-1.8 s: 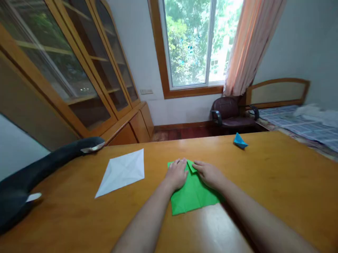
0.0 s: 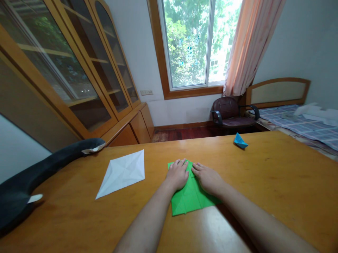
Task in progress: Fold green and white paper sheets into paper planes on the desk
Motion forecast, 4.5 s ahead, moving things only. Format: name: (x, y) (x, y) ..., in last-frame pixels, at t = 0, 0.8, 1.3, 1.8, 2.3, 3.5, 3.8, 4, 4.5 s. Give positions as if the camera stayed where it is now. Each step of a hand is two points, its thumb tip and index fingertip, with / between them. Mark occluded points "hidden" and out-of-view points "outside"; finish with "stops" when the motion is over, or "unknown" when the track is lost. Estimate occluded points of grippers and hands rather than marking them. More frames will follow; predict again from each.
left hand: (189, 172)/(188, 162) (192, 173)/(188, 162) (192, 173)/(188, 162) (193, 172)/(187, 160) (194, 176)/(187, 159) (193, 172)/(187, 160) (194, 176)/(187, 160) (194, 175)/(187, 160) (192, 176)/(188, 160)

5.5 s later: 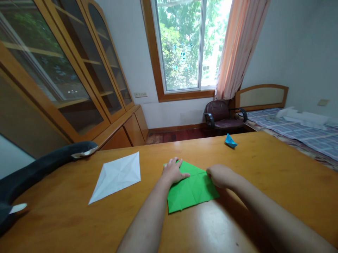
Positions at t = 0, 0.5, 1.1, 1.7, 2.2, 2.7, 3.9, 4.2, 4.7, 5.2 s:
green paper sheet: (189, 187) (187, 188) (185, 186) (182, 183) (182, 182) (183, 183) (186, 185) stops
left hand: (190, 176)/(182, 160) (190, 176)/(182, 160) (176, 161)/(173, 154) (172, 168)/(164, 161) (169, 168)/(169, 155) (177, 166)/(179, 158) (184, 174)/(184, 166) stops
right hand: (215, 178)/(211, 180) (189, 170)/(186, 172) (187, 171)/(181, 165) (185, 171)/(182, 163) unknown

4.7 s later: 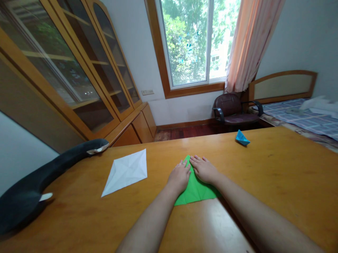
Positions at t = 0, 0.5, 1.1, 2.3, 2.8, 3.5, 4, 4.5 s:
left hand: (190, 172)/(190, 165) (190, 171)/(191, 165) (191, 171)/(191, 165) (190, 170)/(191, 166) (189, 169)/(190, 170) (187, 167)/(192, 164) (188, 166)/(188, 158) (189, 166)/(189, 158)

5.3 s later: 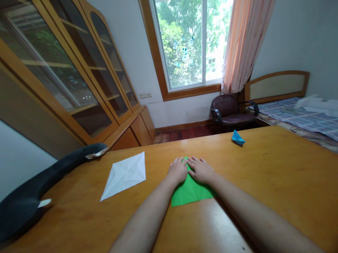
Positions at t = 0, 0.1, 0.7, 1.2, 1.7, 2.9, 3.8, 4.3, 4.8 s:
left hand: (187, 165)/(187, 160) (186, 164)/(187, 161) (183, 164)/(186, 160) (177, 173)/(181, 169) (168, 183)/(171, 185) (179, 170)/(179, 161) (178, 174)/(182, 170) (186, 173)/(182, 165) (182, 169)/(182, 171)

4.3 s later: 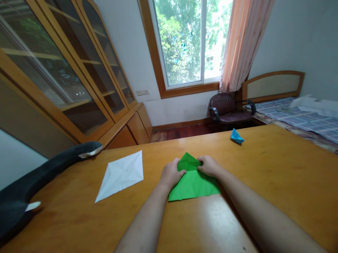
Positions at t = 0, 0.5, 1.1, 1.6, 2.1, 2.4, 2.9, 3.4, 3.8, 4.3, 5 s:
green paper sheet: (191, 180) (190, 178) (189, 178) (190, 178) (189, 177) (188, 173) (188, 171) stops
left hand: (185, 172)/(181, 164) (180, 168)/(181, 170) (177, 173)/(184, 170) (183, 182)/(190, 168) (189, 177)/(188, 165) (187, 173)/(187, 162) (187, 170)/(187, 164) (187, 170)/(187, 163) (187, 170)/(183, 162) (186, 172)/(169, 164) (185, 181)/(184, 164)
right hand: (200, 169)/(197, 168) (199, 167)/(193, 166) (198, 169)/(186, 166) (199, 174)/(186, 165) (194, 174)/(186, 165) (190, 170)/(186, 163) (191, 169)/(185, 165) (190, 170)/(185, 164) (193, 169)/(193, 159) (193, 169)/(193, 159) (194, 169)/(190, 166)

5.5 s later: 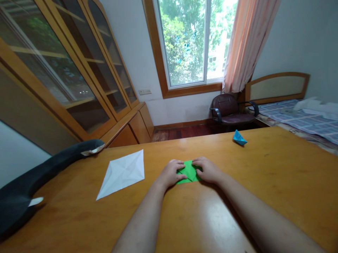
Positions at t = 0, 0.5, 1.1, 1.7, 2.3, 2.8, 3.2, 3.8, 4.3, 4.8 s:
left hand: (187, 178)/(187, 167) (187, 174)/(187, 167) (181, 172)/(182, 168) (181, 168)/(180, 171) (180, 165)/(177, 171) (180, 163)/(177, 168) (180, 163)/(177, 166) (198, 176)/(194, 163) unknown
right hand: (198, 171)/(191, 167) (199, 172)/(189, 166) (199, 168)/(192, 166) (198, 165)/(198, 168) (197, 162)/(199, 166) (199, 162)/(197, 162) (201, 163)/(197, 162) (201, 164)/(196, 164) stops

